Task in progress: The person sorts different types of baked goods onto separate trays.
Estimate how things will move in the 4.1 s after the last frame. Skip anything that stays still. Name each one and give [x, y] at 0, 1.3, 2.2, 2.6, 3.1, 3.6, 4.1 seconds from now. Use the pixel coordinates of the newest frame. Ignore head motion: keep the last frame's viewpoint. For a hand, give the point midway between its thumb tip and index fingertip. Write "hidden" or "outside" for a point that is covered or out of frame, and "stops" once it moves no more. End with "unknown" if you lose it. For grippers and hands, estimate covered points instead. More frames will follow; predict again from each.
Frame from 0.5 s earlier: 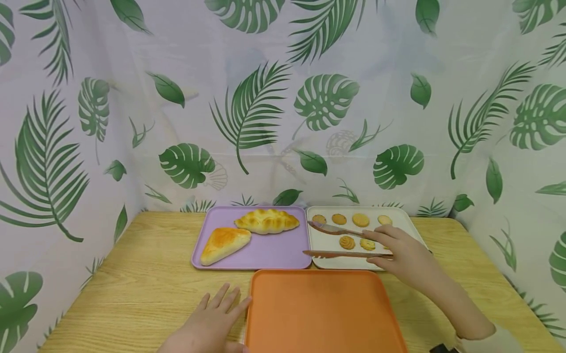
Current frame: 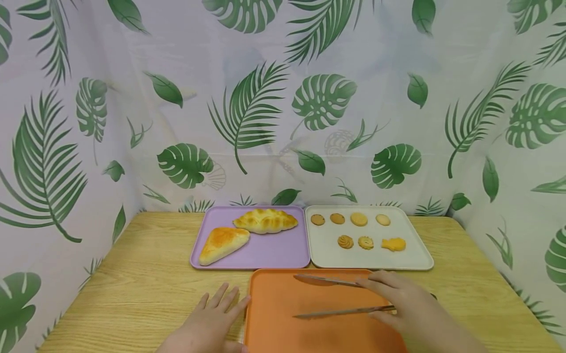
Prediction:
metal tongs: [358, 297] [341, 320] [340, 320] [342, 311] [342, 309] [349, 293] [357, 260]
brown pretzel-shaped cookie: hidden [291, 342] [295, 329] [298, 318] [299, 317] [305, 298] [316, 260]
right hand: [363, 288] [346, 310] [346, 310] [350, 301] [348, 300] [355, 285] [364, 255]

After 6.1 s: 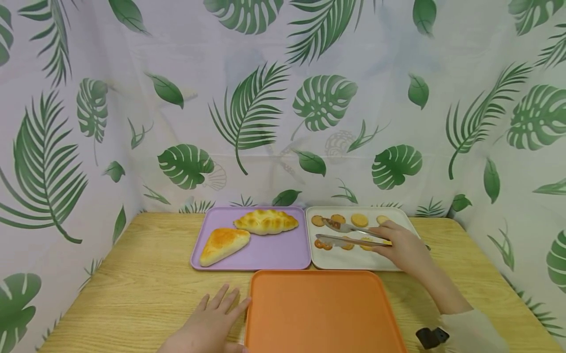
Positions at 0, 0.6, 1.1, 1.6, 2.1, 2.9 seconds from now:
metal tongs: [364, 236] [390, 241] [421, 265] [440, 292] [448, 302] hidden
right hand: [372, 234] [400, 242] [429, 265] [446, 290] [455, 297] unknown

